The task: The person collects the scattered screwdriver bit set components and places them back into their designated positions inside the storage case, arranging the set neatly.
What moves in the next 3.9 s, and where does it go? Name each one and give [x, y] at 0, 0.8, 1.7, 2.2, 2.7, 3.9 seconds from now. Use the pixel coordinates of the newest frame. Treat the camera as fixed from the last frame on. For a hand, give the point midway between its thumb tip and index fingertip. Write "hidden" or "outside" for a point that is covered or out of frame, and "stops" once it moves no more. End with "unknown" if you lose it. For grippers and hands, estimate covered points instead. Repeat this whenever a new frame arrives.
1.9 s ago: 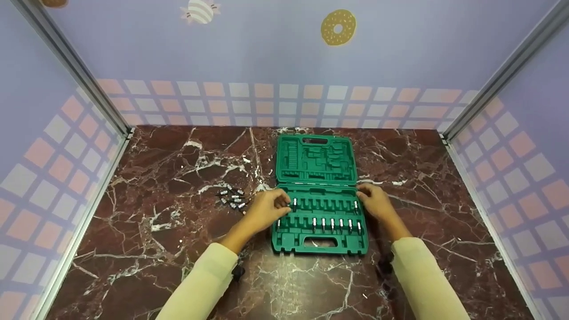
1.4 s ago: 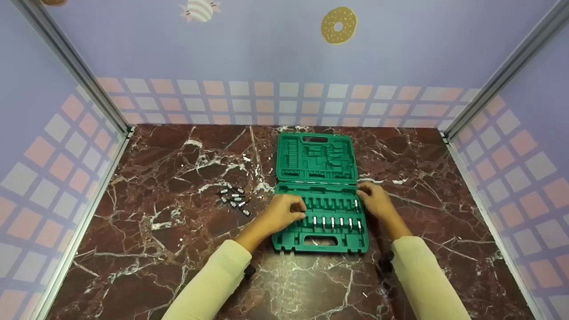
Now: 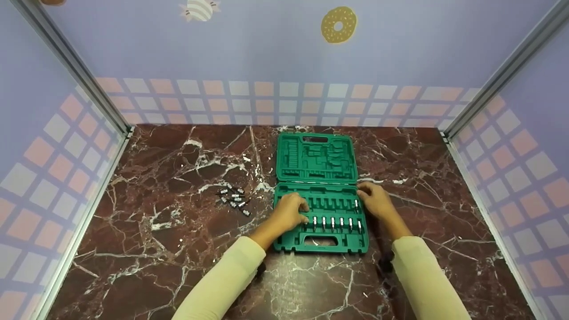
left hand: [306, 213] [305, 211] [292, 202] [269, 193] [247, 186] [223, 186]

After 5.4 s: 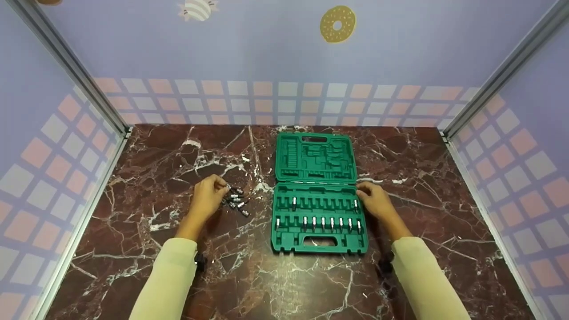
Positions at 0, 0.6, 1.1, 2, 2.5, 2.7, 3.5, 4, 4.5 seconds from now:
silver and black bit socket: [228, 187] [246, 189] [264, 191] [292, 210] [296, 217] [297, 218] stops
left hand: [225, 183] [244, 184] [262, 188] [291, 209] [295, 214] [296, 215] [295, 212] stops

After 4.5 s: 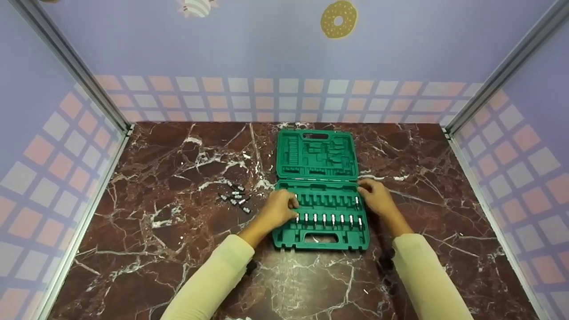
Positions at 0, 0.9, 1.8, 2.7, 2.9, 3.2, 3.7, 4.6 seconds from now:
silver and black bit socket: [222, 197] [222, 197] [222, 197] [222, 197] [221, 197] [222, 197] [228, 196] [246, 195]
left hand: [295, 207] [272, 196] [233, 194] [225, 195] [224, 194] [223, 195] [226, 194] [245, 191]

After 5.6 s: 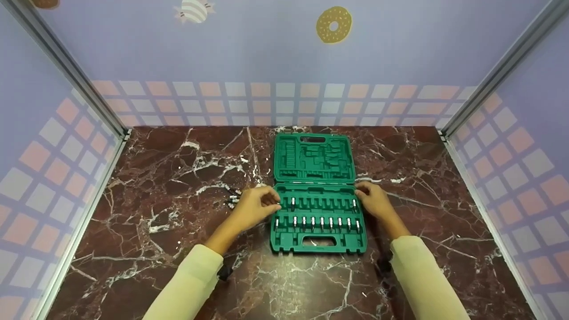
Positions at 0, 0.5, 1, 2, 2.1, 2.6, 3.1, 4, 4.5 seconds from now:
silver and black bit socket: [278, 204] [286, 214] [287, 220] stops
left hand: [277, 201] [286, 212] [287, 217] [287, 212] [287, 213] [286, 212] [286, 211] [251, 181] [230, 177]

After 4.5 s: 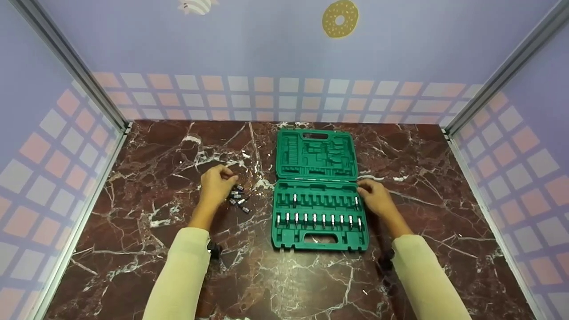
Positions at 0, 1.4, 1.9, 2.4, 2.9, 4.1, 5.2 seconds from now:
silver and black bit socket: hidden [227, 183] [226, 182] [240, 180] [260, 180] [328, 192] [350, 198]
left hand: [232, 172] [223, 182] [223, 178] [237, 176] [260, 176] [329, 191] [350, 194]

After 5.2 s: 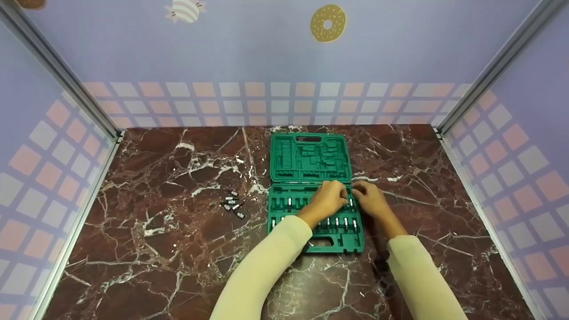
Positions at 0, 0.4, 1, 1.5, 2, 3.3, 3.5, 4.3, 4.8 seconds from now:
left hand: [344, 196] [343, 196] [341, 194] [340, 193] [340, 189] [294, 185] [281, 186] [240, 184] [235, 187]

